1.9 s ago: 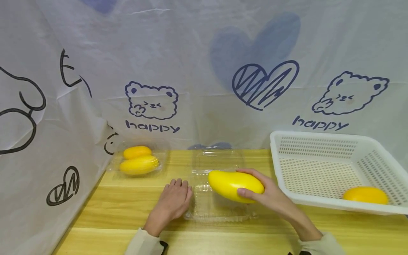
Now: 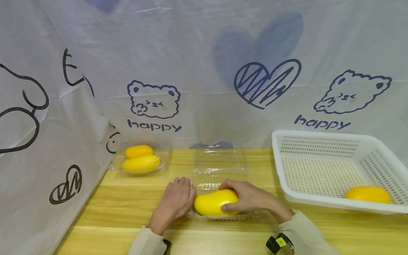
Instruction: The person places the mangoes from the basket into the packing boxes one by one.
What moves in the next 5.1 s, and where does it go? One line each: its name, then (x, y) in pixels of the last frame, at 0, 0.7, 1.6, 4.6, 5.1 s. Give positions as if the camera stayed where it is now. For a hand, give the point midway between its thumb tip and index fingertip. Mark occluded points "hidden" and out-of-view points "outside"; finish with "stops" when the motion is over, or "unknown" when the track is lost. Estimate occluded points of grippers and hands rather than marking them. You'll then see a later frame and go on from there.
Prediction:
right hand: (218, 195) (229, 177) (278, 162) unknown

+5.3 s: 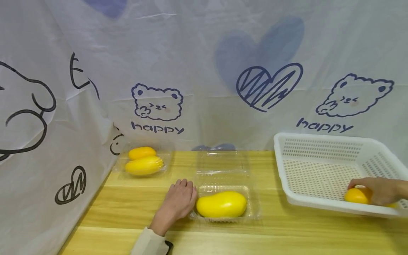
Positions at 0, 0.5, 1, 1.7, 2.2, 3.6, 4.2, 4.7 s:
small orange mango: hidden (357, 187) (350, 177) (342, 175) (328, 167) (307, 162) (290, 168) (284, 170)

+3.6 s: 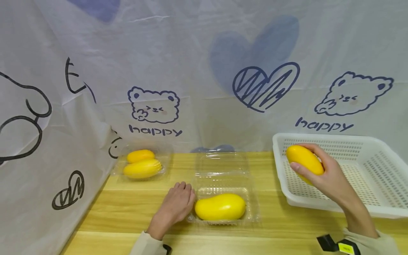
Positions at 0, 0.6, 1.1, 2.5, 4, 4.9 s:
small orange mango: (305, 163) (288, 169) (281, 172) (252, 181) (234, 183) (213, 185)
right hand: (286, 154) (275, 156) (275, 151) (249, 166) (228, 177) (210, 182)

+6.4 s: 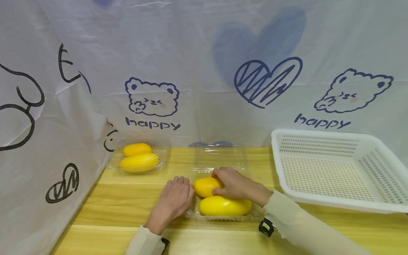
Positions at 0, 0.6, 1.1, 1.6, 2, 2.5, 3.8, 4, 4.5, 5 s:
right hand: (210, 182) (220, 163) (237, 153) (245, 155) (246, 157) (244, 162) (241, 161) (241, 162) (241, 160) (241, 158)

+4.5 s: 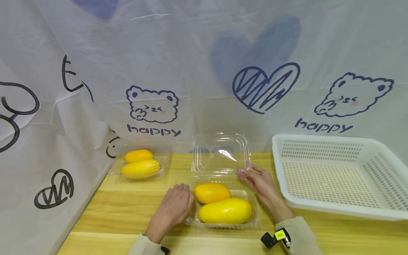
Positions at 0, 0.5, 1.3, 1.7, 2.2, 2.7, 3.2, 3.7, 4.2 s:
large yellow mango: (226, 211) (225, 211) (226, 204) (226, 197) (225, 188) stops
small orange mango: (212, 193) (212, 192) (213, 187) (214, 181) (213, 174) stops
clear plastic clamshell box: (222, 189) (222, 188) (223, 184) (223, 182) stops
left hand: (189, 192) (189, 192) (190, 186) (192, 180) (193, 173) (194, 166) (193, 175) (191, 180) (189, 183)
right hand: (242, 165) (241, 163) (244, 158) (246, 157) (244, 158) (243, 163) (241, 172) (241, 179) (237, 175)

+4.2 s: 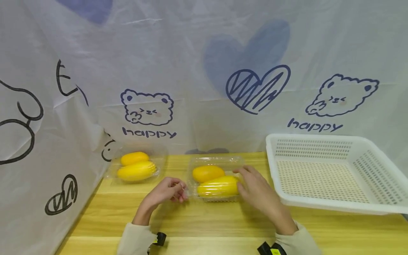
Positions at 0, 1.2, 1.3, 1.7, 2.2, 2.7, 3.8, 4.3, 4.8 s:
right hand: (232, 175) (207, 194) (204, 198) (193, 206) (188, 196) (187, 192) stops

